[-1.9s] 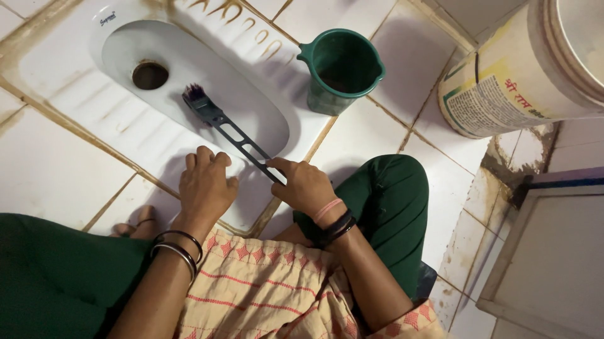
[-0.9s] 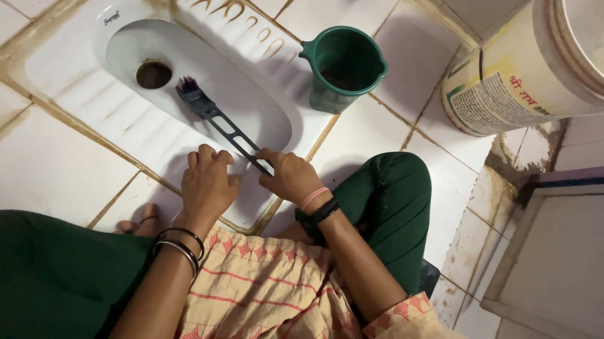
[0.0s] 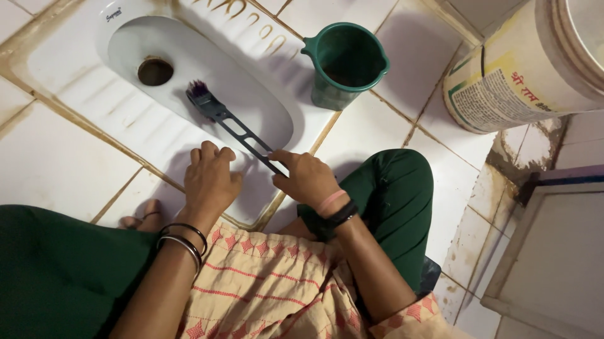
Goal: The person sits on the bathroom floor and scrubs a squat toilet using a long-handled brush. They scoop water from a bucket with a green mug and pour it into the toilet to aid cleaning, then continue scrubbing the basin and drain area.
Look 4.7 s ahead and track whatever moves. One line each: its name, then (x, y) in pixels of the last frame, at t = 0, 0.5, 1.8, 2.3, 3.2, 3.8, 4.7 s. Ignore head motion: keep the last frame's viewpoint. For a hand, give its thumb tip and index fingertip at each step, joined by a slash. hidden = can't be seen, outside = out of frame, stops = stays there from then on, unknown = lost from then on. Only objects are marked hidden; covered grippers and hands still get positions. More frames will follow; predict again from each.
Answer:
dark long-handled toilet brush: (238, 130) (231, 123) (226, 122) (229, 124) (228, 122) (235, 125) (228, 121)
right hand: (277, 178)/(272, 156) (266, 179)/(264, 149) (273, 176)/(264, 149) (275, 180)/(266, 150) (274, 177)/(264, 146) (280, 182)/(270, 149) (273, 177)/(263, 146)

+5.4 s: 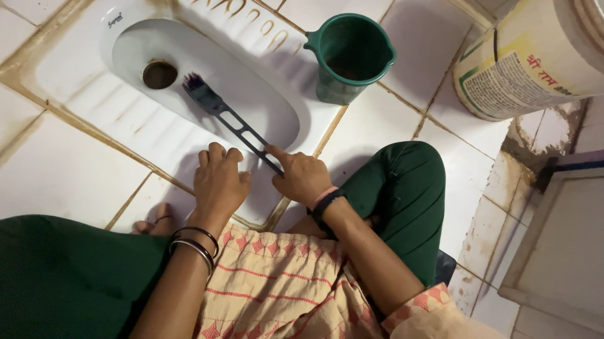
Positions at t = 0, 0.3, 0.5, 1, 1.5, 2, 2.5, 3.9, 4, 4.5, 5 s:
right hand: (279, 178)/(269, 145) (279, 178)/(269, 146) (288, 183)/(278, 151) (273, 175)/(264, 144) (280, 179)/(270, 147) (284, 183)/(273, 150) (273, 176)/(263, 145) (277, 179)/(270, 148) (271, 177)/(266, 146) (290, 184)/(278, 152) (279, 175)/(281, 149)

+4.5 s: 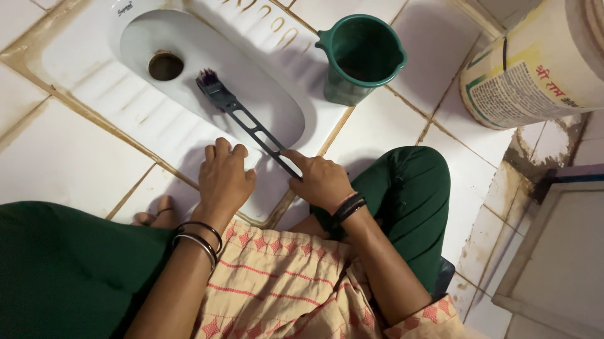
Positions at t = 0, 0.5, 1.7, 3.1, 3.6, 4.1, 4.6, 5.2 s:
dark long-handled toilet brush: (247, 122) (237, 115) (242, 116) (254, 122) (237, 112) (238, 115) (244, 120) (237, 116)
right hand: (295, 181)/(285, 149) (285, 172)/(288, 146) (293, 173)/(294, 143) (307, 177)/(305, 146) (282, 166)/(285, 138) (286, 170)/(289, 142) (292, 175)/(288, 141) (284, 171)/(279, 139)

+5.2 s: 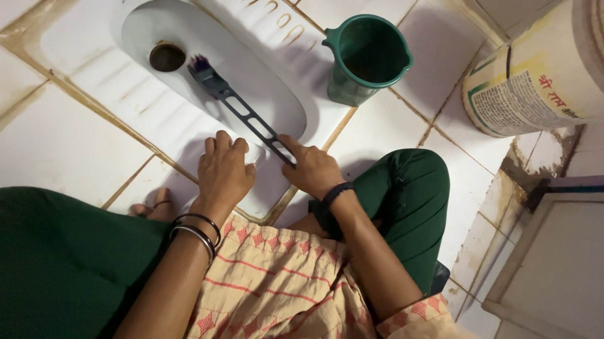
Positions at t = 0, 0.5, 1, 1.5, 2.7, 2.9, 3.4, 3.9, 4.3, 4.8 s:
dark long-handled toilet brush: (241, 110) (238, 104) (250, 118) (233, 106) (250, 120) (239, 112) (250, 118) (234, 110) (246, 117) (241, 114)
right hand: (286, 167)/(282, 135) (283, 162)/(279, 130) (297, 174)/(293, 141) (277, 163)/(276, 133) (299, 175)/(294, 147) (285, 169)/(283, 140) (296, 175)/(293, 146) (277, 169)/(276, 139) (290, 174)/(290, 144) (283, 172)/(284, 144)

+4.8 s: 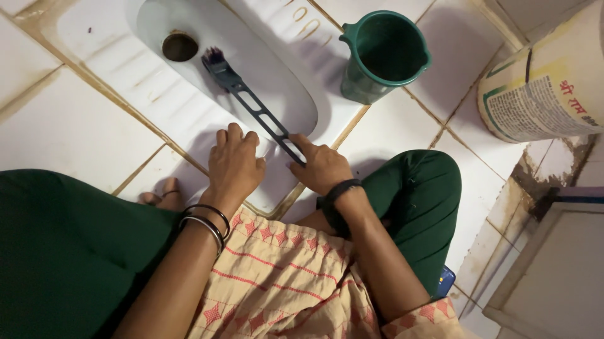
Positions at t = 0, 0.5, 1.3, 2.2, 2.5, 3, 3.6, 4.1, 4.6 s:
dark long-handled toilet brush: (251, 105) (243, 98) (245, 97) (246, 101) (253, 109) (247, 91) (225, 78) stops
left hand: (260, 161)/(254, 145) (260, 160)/(254, 144) (260, 160)/(256, 143) (261, 161)/(255, 144) (258, 157)/(250, 142) (217, 126)/(205, 108) (212, 116)/(202, 101) stops
right hand: (291, 165)/(293, 137) (284, 160)/(286, 131) (284, 159)/(286, 130) (289, 162)/(288, 134) (303, 167)/(300, 137) (298, 148)/(292, 117) (277, 134)/(266, 99) (275, 134)/(266, 100) (269, 139)/(261, 104)

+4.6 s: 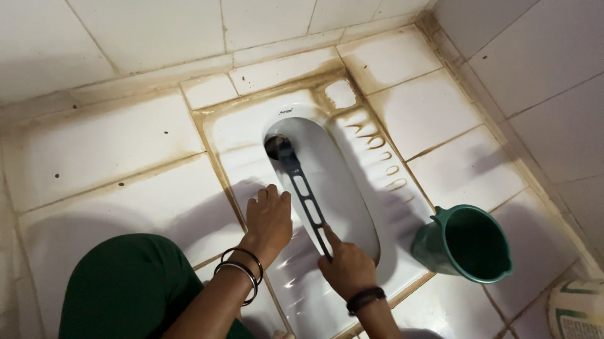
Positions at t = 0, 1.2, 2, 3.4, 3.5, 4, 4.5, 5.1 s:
dark long-handled toilet brush: (303, 193) (310, 204) (299, 190) (312, 216) (312, 215) (325, 218) (324, 225) (314, 215)
left hand: (284, 220)/(282, 204) (282, 219)/(285, 203) (282, 223)/(284, 203) (282, 239)/(287, 215) (285, 245)/(285, 222) (291, 265)/(290, 244) (286, 261)/(287, 241) (284, 256)/(287, 239)
right hand: (323, 259)/(326, 224) (338, 277)/(337, 238) (325, 255)/(326, 220) (331, 286)/(338, 250) (330, 285)/(338, 250) (345, 284)/(357, 256) (351, 294)/(360, 264) (335, 280)/(346, 253)

